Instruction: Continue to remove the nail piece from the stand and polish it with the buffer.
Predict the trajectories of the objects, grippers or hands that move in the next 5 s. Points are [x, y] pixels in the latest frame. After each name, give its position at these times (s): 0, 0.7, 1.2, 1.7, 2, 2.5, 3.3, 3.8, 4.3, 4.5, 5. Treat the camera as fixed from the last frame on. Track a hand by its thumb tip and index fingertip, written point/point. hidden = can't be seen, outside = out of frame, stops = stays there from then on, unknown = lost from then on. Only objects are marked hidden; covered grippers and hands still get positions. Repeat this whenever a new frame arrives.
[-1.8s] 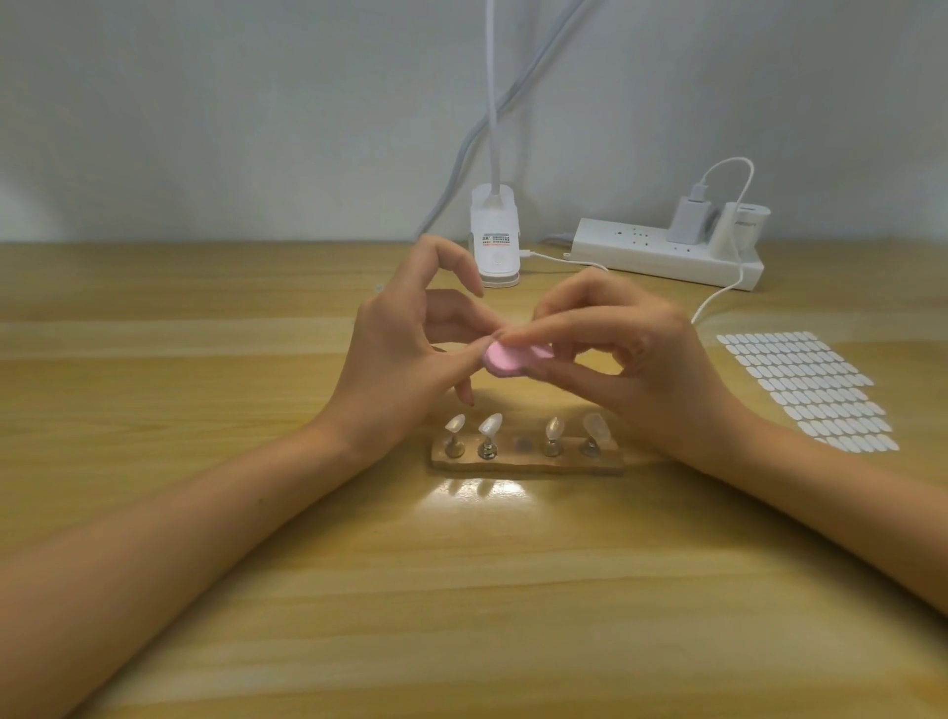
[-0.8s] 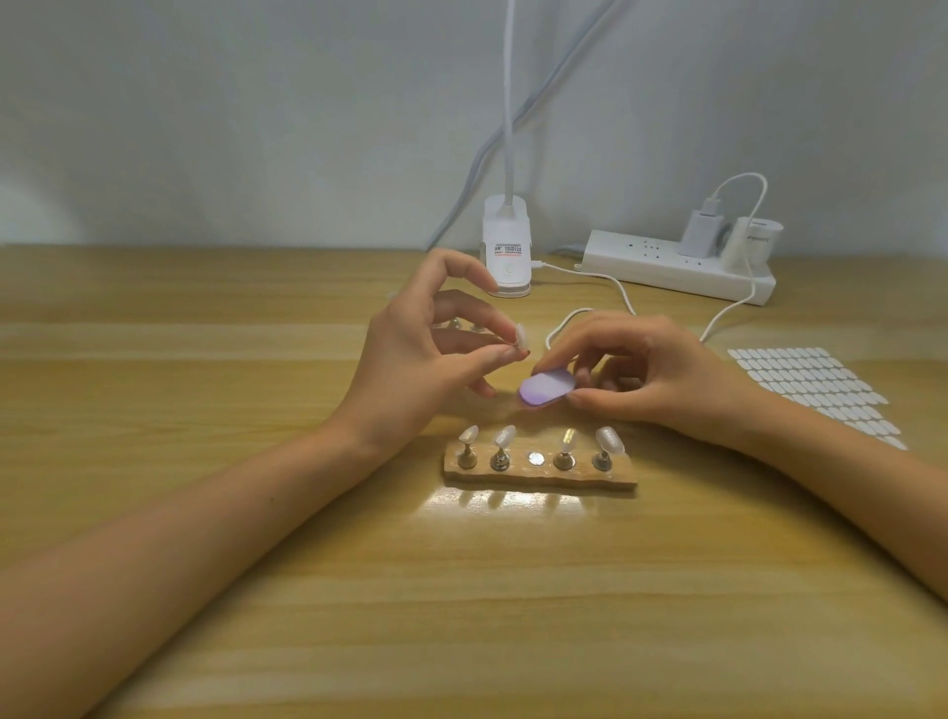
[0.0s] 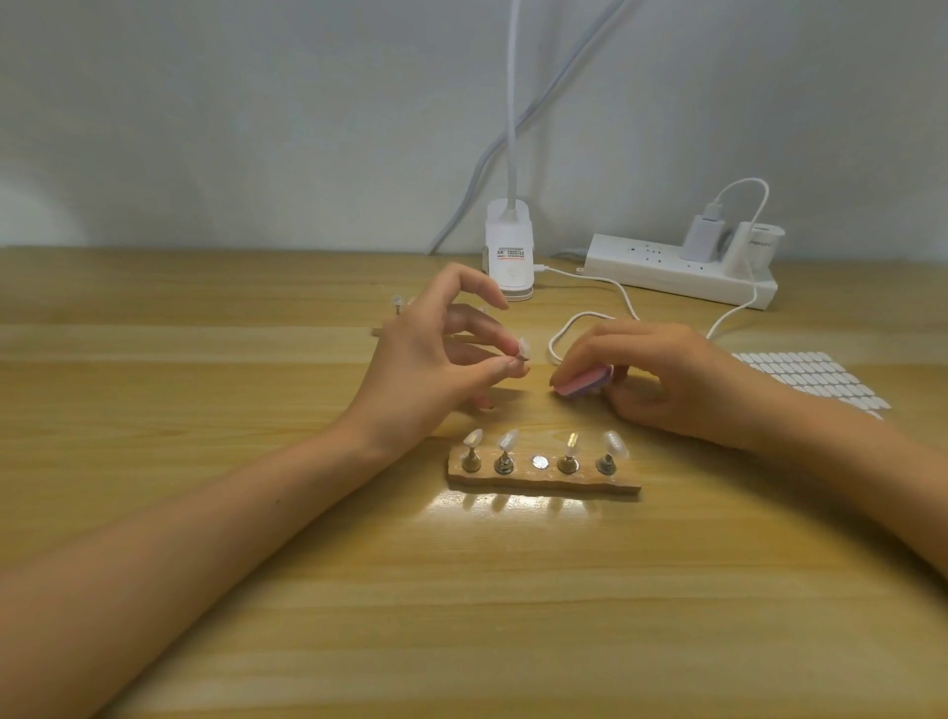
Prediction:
pink and purple nail buffer: [584, 383] [546, 365] [544, 356] [568, 338] [545, 365] [541, 364] [575, 341] [545, 352] [564, 329] [567, 332] [540, 363]
nail tip on metal holder: [521, 350] hidden hidden [537, 364] hidden hidden [526, 358] [530, 370] [535, 370] [531, 361] [533, 362]
right hand: [608, 394]/[565, 388] [546, 366]/[531, 343] [553, 355]/[536, 327] [569, 345]/[551, 319] [551, 366]/[536, 341] [555, 366]/[537, 338] [578, 350]/[566, 325] [544, 356]/[528, 323] [559, 338]/[548, 311] [564, 339]/[552, 316] [538, 368]/[523, 343]

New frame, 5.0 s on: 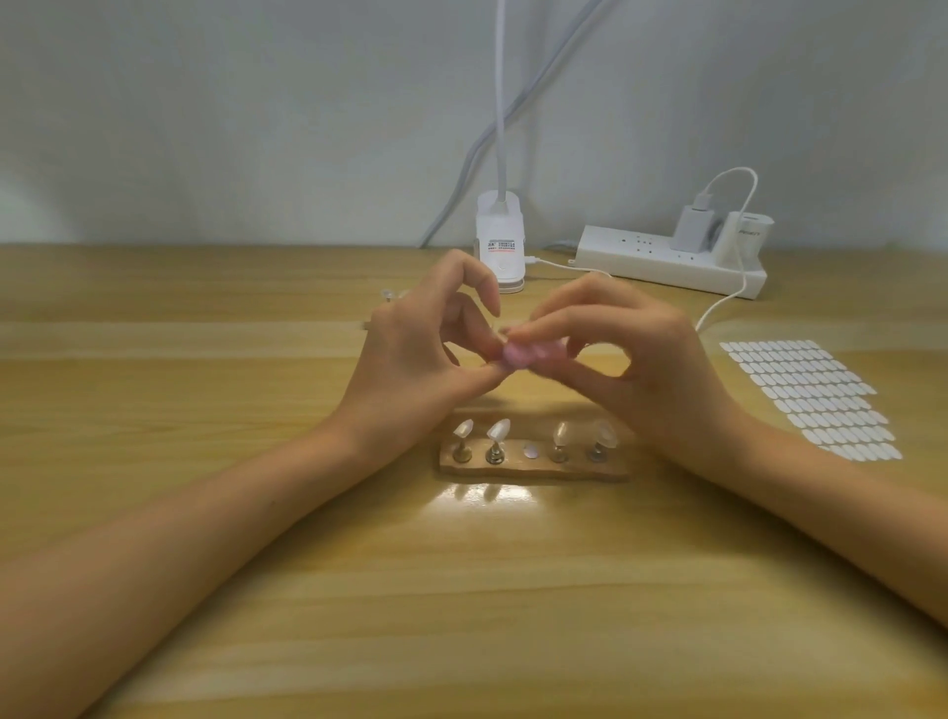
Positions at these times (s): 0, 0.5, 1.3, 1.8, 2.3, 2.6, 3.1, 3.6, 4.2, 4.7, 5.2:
pink and purple nail buffer: [530, 353] [545, 336] [569, 349] [582, 352] [578, 358] [589, 353] [580, 352] [574, 353] [579, 360] [570, 366] [569, 367]
nail tip on metal holder: [524, 352] [526, 353] [575, 442] [548, 448] [525, 436] [529, 435] [528, 435] [534, 432] stops
left hand: [527, 354]/[490, 310] [526, 353]/[494, 309] [577, 435]/[595, 352] [554, 453]/[572, 381] [551, 454]/[562, 382] [575, 463]/[586, 375] [552, 452]/[575, 377] [557, 454]/[563, 390] [559, 451]/[573, 365] [550, 453]/[581, 367] [558, 457]/[573, 365]
right hand: [528, 359]/[514, 333] [543, 338]/[531, 316] [581, 348]/[570, 336] [581, 356]/[561, 339] [579, 363]/[561, 340] [582, 359]/[560, 338] [580, 358]/[561, 336] [578, 358]/[559, 340] [574, 366]/[558, 354] [569, 368]/[558, 361] [569, 370]/[555, 361]

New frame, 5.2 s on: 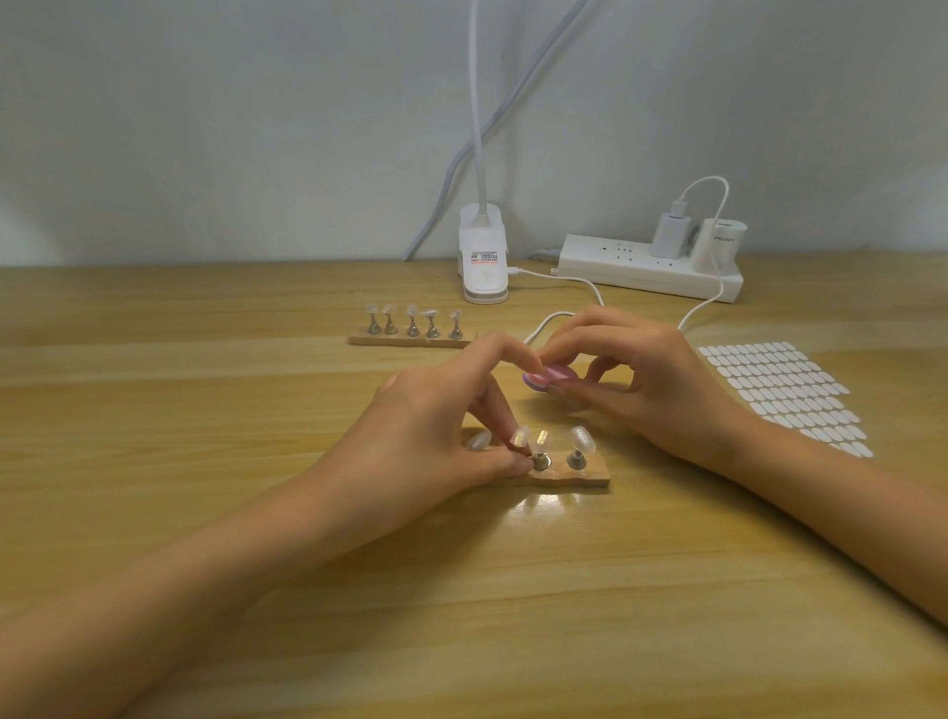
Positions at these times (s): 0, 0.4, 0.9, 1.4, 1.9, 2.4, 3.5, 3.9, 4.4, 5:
pink and purple nail buffer: [548, 377] [544, 374] [554, 359] [517, 363] [518, 367] [510, 378] [515, 377] [513, 377] [516, 349] [531, 335]
nail tip on metal holder: [539, 452] [542, 444] [510, 341] [504, 380] [510, 387] hidden hidden hidden hidden [506, 354]
left hand: [538, 465]/[549, 375] [561, 460]/[572, 373] [526, 348]/[507, 261] [508, 389]/[493, 313] [509, 397]/[493, 333] [515, 393]/[497, 336] [508, 389]/[494, 330] [510, 376]/[490, 318] [512, 345]/[475, 289] [511, 355]/[477, 293]
right hand: [548, 379]/[535, 371] [550, 375]/[539, 369] [549, 363]/[537, 346] [519, 363]/[509, 355] [518, 373]/[509, 360] [518, 379]/[507, 363] [515, 383]/[504, 367] [513, 380]/[499, 362] [513, 352]/[502, 326] [524, 340]/[514, 314]

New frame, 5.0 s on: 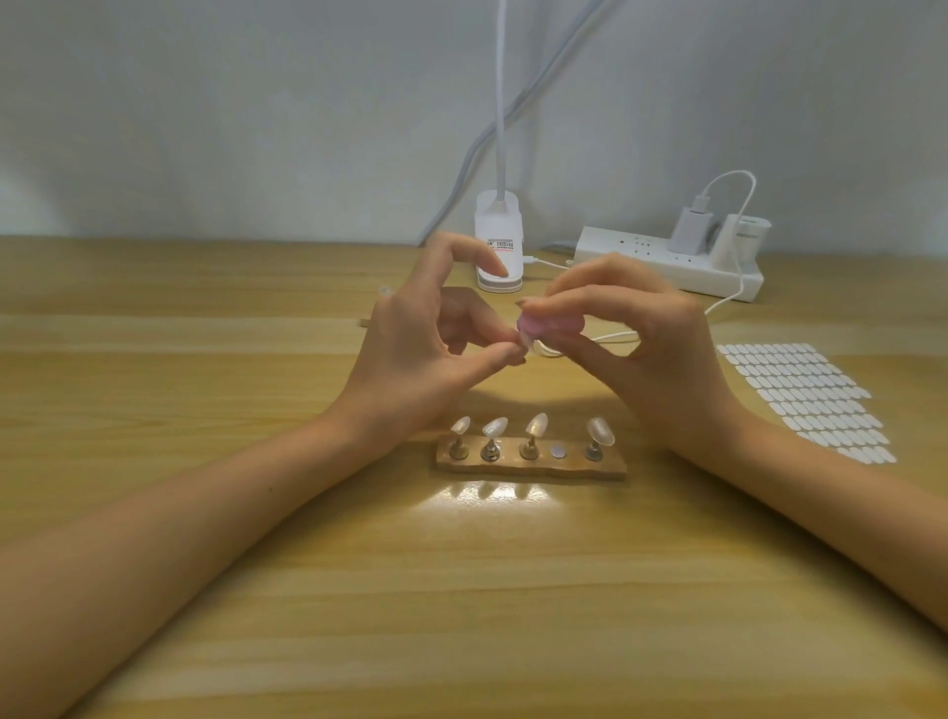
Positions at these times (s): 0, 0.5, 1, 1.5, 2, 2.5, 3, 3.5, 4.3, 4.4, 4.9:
pink and purple nail buffer: [550, 323] [531, 344] [535, 338] [529, 349] [518, 359] [520, 355] [565, 305] [566, 313] [558, 312] [531, 346] [560, 318]
right hand: [543, 328]/[533, 301] [530, 340]/[518, 318] [530, 339]/[525, 319] [525, 353]/[514, 331] [513, 360]/[504, 343] [514, 356]/[504, 343] [553, 313]/[551, 289] [561, 318]/[551, 299] [546, 322]/[541, 298] [523, 352]/[513, 326] [546, 325]/[541, 301]

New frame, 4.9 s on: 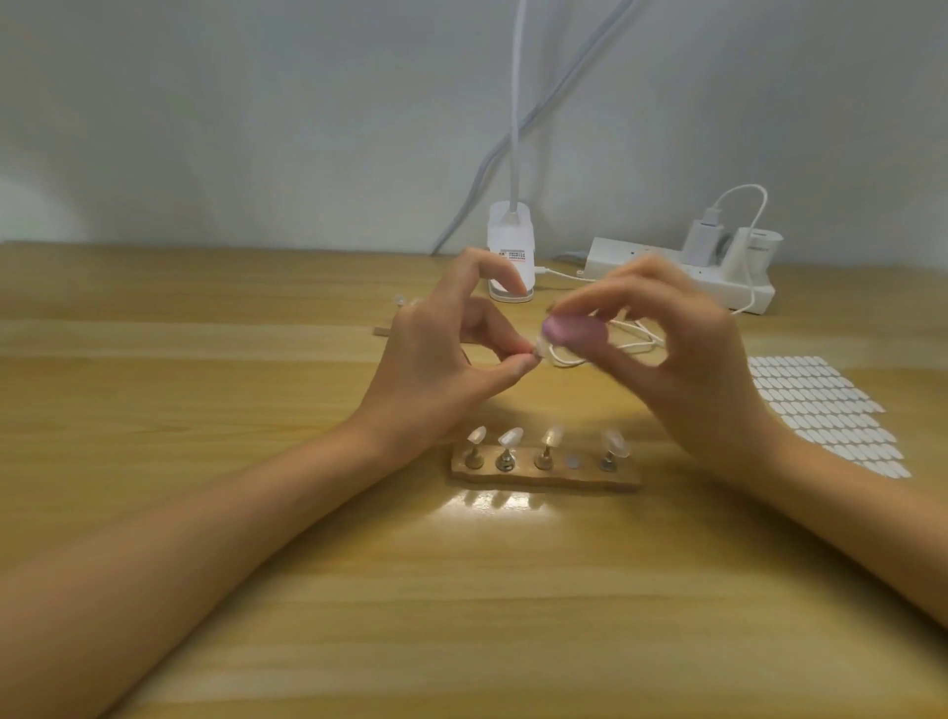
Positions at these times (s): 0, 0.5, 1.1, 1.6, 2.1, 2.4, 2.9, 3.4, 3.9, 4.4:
pink and purple nail buffer: [575, 331] [583, 317] [588, 321] [582, 319] [563, 347] [572, 342] [552, 359] [572, 328] [578, 327] [545, 357]
right hand: [561, 337]/[557, 313] [568, 325]/[565, 298] [571, 330]/[566, 306] [568, 328]/[563, 304] [554, 354]/[544, 327] [564, 346]/[554, 319] [546, 361]/[535, 335] [563, 338]/[557, 316] [567, 333]/[567, 318] [540, 357]/[534, 340]

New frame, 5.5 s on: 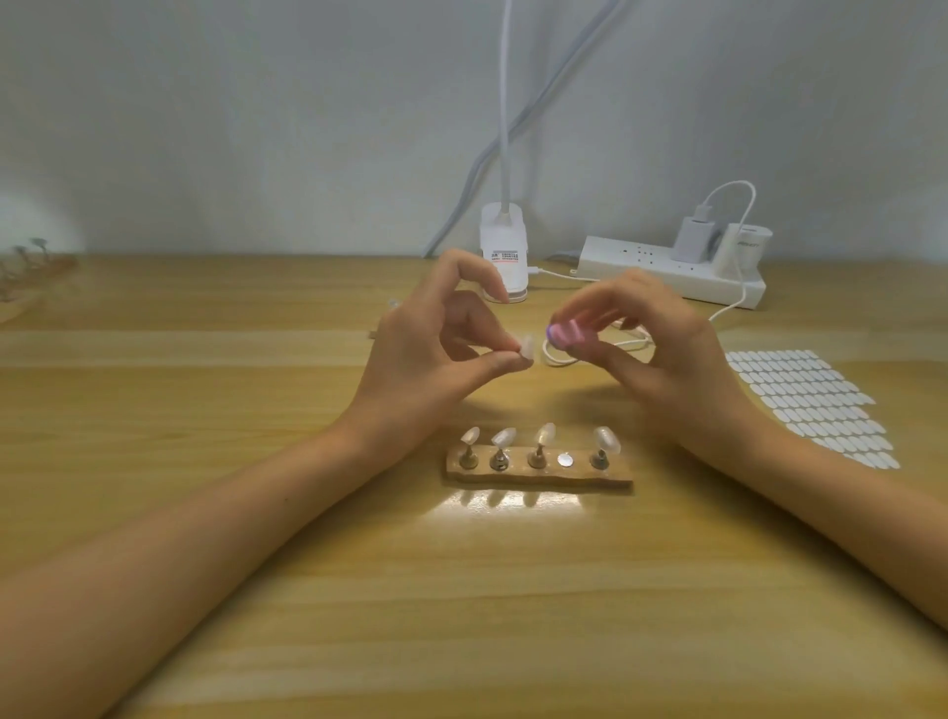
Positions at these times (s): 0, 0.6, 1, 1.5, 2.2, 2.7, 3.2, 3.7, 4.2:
pink and purple nail buffer: [570, 335] [566, 338] [578, 330] [593, 320] [559, 351] stops
nail tip on metal holder: [526, 348] [601, 460] [573, 446] [571, 449] stops
large nail tip on metal holder: [603, 449] [603, 449] [603, 449] [609, 449] [522, 370] [532, 373] stops
left hand: [532, 356]/[500, 298] [617, 469]/[646, 364] [619, 461]/[612, 343] [618, 459]/[649, 384] [536, 378]/[517, 306] [542, 379]/[520, 312] [546, 373]/[516, 315] [546, 372]/[513, 315] [541, 370]/[517, 307]
right hand: [561, 339]/[560, 328] [579, 352]/[573, 337] [575, 355]/[571, 334] [589, 320]/[590, 307] [558, 362]/[547, 338] [554, 359]/[542, 340] stops

